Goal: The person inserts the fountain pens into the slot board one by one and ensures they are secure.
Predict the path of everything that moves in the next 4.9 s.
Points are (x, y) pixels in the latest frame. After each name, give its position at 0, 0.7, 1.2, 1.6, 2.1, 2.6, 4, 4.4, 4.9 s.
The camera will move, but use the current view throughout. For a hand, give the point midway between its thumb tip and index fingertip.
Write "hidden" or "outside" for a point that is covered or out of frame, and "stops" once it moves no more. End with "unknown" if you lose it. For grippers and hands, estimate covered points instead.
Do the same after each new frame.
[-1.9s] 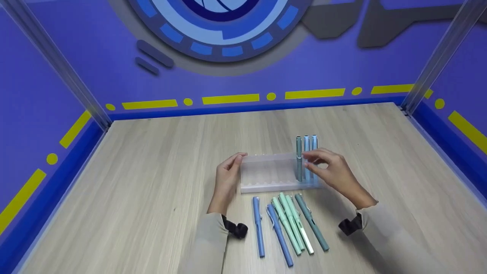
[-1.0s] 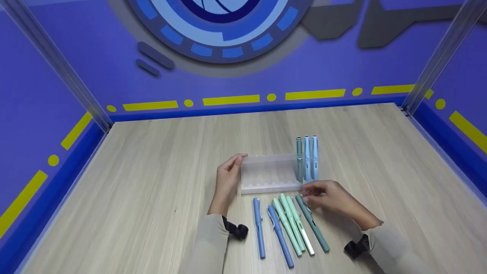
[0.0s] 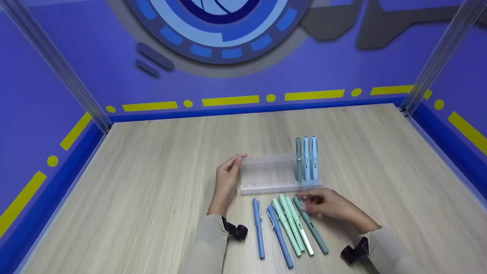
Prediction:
dark green fountain pen: (311, 225) (309, 226) (314, 225) (312, 225) (313, 224) (313, 224) (308, 207) (305, 195) (300, 182)
right hand: (302, 204) (301, 205) (304, 203) (300, 206) (297, 203) (300, 204) (299, 185) (299, 175) (297, 164)

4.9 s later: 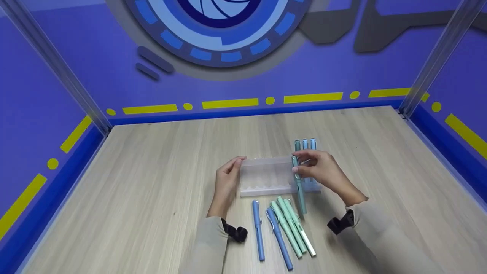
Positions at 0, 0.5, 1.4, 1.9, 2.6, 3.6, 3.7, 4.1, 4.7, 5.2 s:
dark green fountain pen: (299, 184) (295, 172) (293, 162) stops
right hand: (296, 166) (296, 154) (295, 149) (294, 152) (293, 154) (291, 151) (290, 151) (291, 150) (292, 149) (298, 154)

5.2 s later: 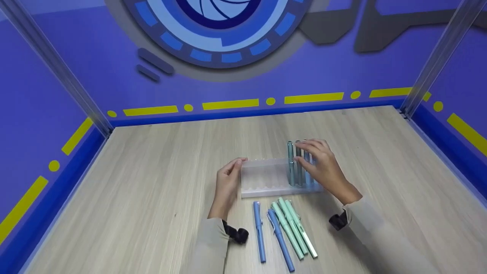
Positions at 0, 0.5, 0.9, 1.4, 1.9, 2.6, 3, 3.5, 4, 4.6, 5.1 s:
right hand: (298, 155) (299, 174) (297, 188) (296, 205) (296, 209) (291, 209) (288, 210) (286, 210) (289, 208) stops

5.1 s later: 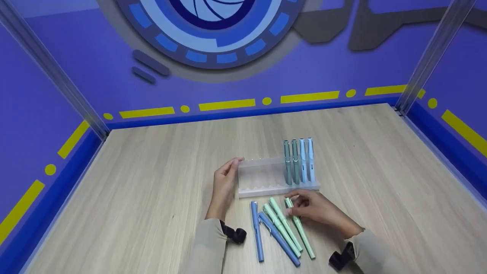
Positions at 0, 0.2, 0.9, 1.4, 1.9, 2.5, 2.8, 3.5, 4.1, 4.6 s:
mint green fountain pen: (301, 228) (301, 227) (300, 220) (297, 205) (292, 187) (287, 171) (285, 166) stops
right hand: (289, 207) (288, 206) (288, 198) (287, 184) (287, 167) (286, 153) (286, 148) (285, 149) (283, 154) (282, 154)

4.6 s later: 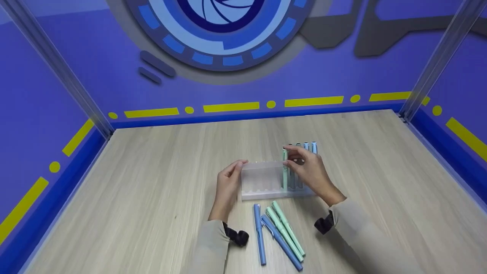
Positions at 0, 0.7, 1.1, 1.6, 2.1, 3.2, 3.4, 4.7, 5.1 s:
right hand: (286, 158) (285, 158) (284, 156) (284, 154) (289, 153) (282, 202) (281, 206) (278, 210) (279, 211)

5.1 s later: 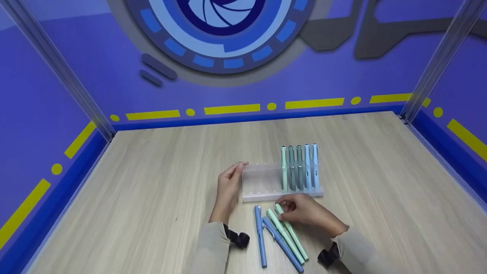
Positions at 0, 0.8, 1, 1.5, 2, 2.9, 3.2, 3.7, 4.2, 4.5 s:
mint green fountain pen: (292, 231) (295, 231) (295, 231) (293, 230) (291, 220) (287, 202) (285, 196) (283, 185) (282, 175) (282, 171)
right hand: (279, 213) (283, 211) (283, 211) (284, 208) (285, 197) (285, 182) (284, 177) (285, 166) (286, 159) (286, 156)

